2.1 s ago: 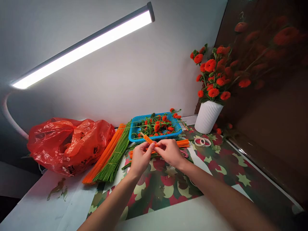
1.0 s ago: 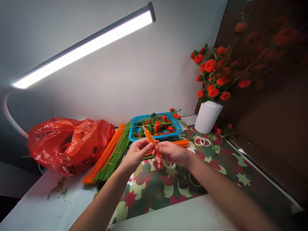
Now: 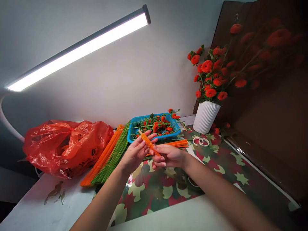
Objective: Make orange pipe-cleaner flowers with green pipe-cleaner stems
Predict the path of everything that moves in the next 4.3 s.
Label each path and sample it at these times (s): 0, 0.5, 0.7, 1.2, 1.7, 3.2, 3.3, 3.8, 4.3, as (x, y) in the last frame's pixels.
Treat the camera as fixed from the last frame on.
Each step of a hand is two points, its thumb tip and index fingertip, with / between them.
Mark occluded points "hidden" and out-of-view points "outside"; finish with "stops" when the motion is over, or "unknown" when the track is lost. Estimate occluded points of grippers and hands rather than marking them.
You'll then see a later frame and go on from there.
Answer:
orange pipe-cleaner coil: (148, 142) (144, 143) (146, 142) (147, 143) (144, 150) (143, 149) (144, 157) (142, 158) (141, 164)
thin wooden stick: (152, 148) (150, 149) (151, 149) (151, 148) (149, 155) (149, 155) hidden hidden hidden
left hand: (146, 140)/(150, 133) (143, 142)/(144, 137) (145, 138)/(143, 136) (146, 139)/(145, 137) (141, 151)/(146, 143) (124, 130)/(137, 134) (124, 132)/(129, 146) (130, 142)/(127, 154) (131, 137)/(122, 153)
right hand: (151, 146)/(154, 155) (150, 149)/(155, 159) (148, 147)/(149, 156) (147, 150)/(152, 158) (149, 156)/(158, 163) (148, 152)/(150, 161) (146, 158)/(150, 165) (145, 159)/(145, 167) (142, 159)/(139, 175)

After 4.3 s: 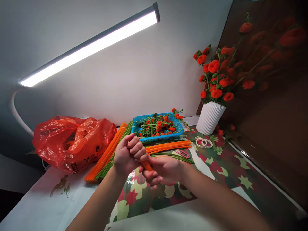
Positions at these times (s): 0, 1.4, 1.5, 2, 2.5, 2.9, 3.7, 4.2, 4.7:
orange pipe-cleaner coil: (144, 162) (146, 160) (147, 164) (145, 161) (147, 156) (147, 156) (144, 149) (140, 142) (134, 144)
thin wooden stick: hidden hidden (150, 171) hidden hidden hidden (150, 154) (146, 146) (147, 153)
left hand: (135, 135)/(126, 150) (138, 136)/(132, 147) (140, 135)/(132, 148) (137, 134)/(129, 148) (136, 140)/(138, 153) (134, 141)/(137, 152) (128, 135)/(131, 137) (124, 133)/(141, 133) (122, 135)/(134, 146)
right hand: (146, 158)/(142, 173) (144, 161)/(145, 170) (146, 161)/(143, 173) (146, 162)/(145, 169) (152, 165)/(147, 161) (151, 168)/(149, 160) (146, 168)/(145, 152) (152, 153)/(155, 158) (149, 158)/(155, 163)

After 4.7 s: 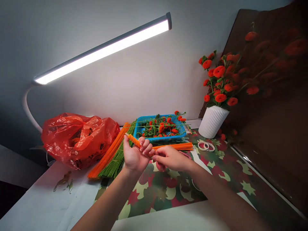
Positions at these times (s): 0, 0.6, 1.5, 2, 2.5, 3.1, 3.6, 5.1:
orange pipe-cleaner coil: (138, 144) (127, 142) (122, 140) (118, 138) (84, 134) (101, 134) (129, 136) (134, 129)
thin wooden stick: (150, 153) (145, 157) (145, 155) (145, 154) (140, 158) (152, 167) stops
green pipe cleaner: hidden hidden hidden hidden hidden hidden (163, 154) (173, 133)
left hand: (127, 134)/(138, 145) (120, 133)/(127, 146) (119, 133)/(120, 145) (118, 132)/(116, 143) (82, 125)/(82, 139) (84, 126)/(99, 135) (126, 131)/(128, 130) (135, 129)/(137, 129)
right hand: (152, 158)/(158, 164) (147, 161)/(151, 168) (147, 162)/(152, 169) (147, 160)/(153, 169) (156, 167)/(160, 174) (163, 161)/(164, 161) (159, 153)/(158, 154) (170, 134)/(167, 136)

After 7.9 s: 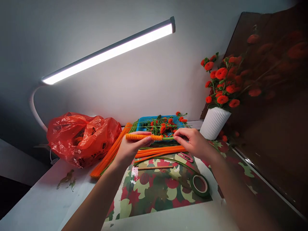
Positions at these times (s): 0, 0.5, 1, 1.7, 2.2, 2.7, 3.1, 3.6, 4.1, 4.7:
orange pipe-cleaner coil: (144, 137) (144, 133) (145, 134) (124, 137) (132, 139) (121, 135) (120, 135) (119, 135) (120, 135) (123, 135)
green pipe cleaner: (172, 138) (172, 136) (173, 138) (150, 163) (165, 177) (154, 164) (149, 162) (148, 158) (149, 156) (143, 159)
left hand: (152, 138)/(150, 134) (148, 133)/(146, 129) (148, 135)/(146, 132) (130, 128)/(128, 145) (141, 132)/(136, 147) (131, 129)/(126, 143) (130, 129)/(126, 142) (130, 128)/(125, 142) (130, 128)/(125, 142) (133, 130)/(128, 142)
right hand: (175, 137)/(175, 141) (175, 135)/(175, 141) (176, 137)/(177, 142) (152, 162)/(154, 171) (149, 162)/(153, 169) (149, 164)/(151, 173) (147, 166)/(151, 175) (151, 170)/(156, 179) (152, 163)/(145, 156) (149, 166)/(146, 170)

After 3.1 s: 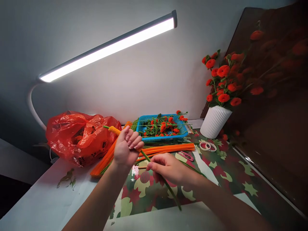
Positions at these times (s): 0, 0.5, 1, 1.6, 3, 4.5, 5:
orange pipe-cleaner coil: (120, 133) (119, 134) (120, 134) (123, 134) (135, 139) (157, 139) (157, 139)
green pipe cleaner: (150, 161) (149, 157) (150, 154) (143, 158) (152, 147) (168, 135) (167, 135)
left hand: (130, 127)/(126, 141) (130, 127)/(126, 141) (131, 127)/(126, 141) (133, 128)/(128, 141) (135, 130)/(128, 126) (160, 144)/(163, 139) (161, 144)/(161, 139)
right hand: (148, 165)/(152, 174) (151, 169)/(156, 177) (152, 162)/(145, 155) (149, 165)/(146, 169) (159, 150)/(151, 145) (177, 134)/(166, 130) (175, 136)/(165, 132)

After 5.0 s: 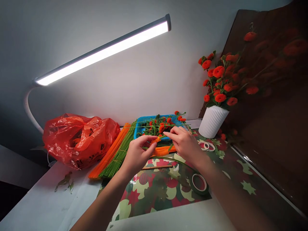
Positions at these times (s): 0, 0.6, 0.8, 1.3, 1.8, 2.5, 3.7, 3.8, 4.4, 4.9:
green pipe cleaner: (165, 136) (163, 138) (162, 139) (164, 136) (164, 135) (165, 143) (168, 140) (168, 140) (168, 143) (165, 150)
left hand: (158, 145)/(159, 140) (158, 144)/(159, 141) (159, 145)/(160, 141) (158, 143)/(159, 139) (156, 140)/(155, 132) (156, 142)/(161, 137) (158, 143)/(158, 134) (157, 142)/(158, 136) (158, 143)/(160, 140) (160, 145)/(161, 141)
right hand: (173, 136)/(163, 133) (171, 139)/(161, 137) (170, 139)/(158, 140) (168, 139)/(163, 141) (165, 138)/(165, 135) (167, 136)/(163, 138) (168, 134)/(168, 136) (169, 134)/(168, 137) (169, 137)/(167, 140) (164, 141)/(163, 144)

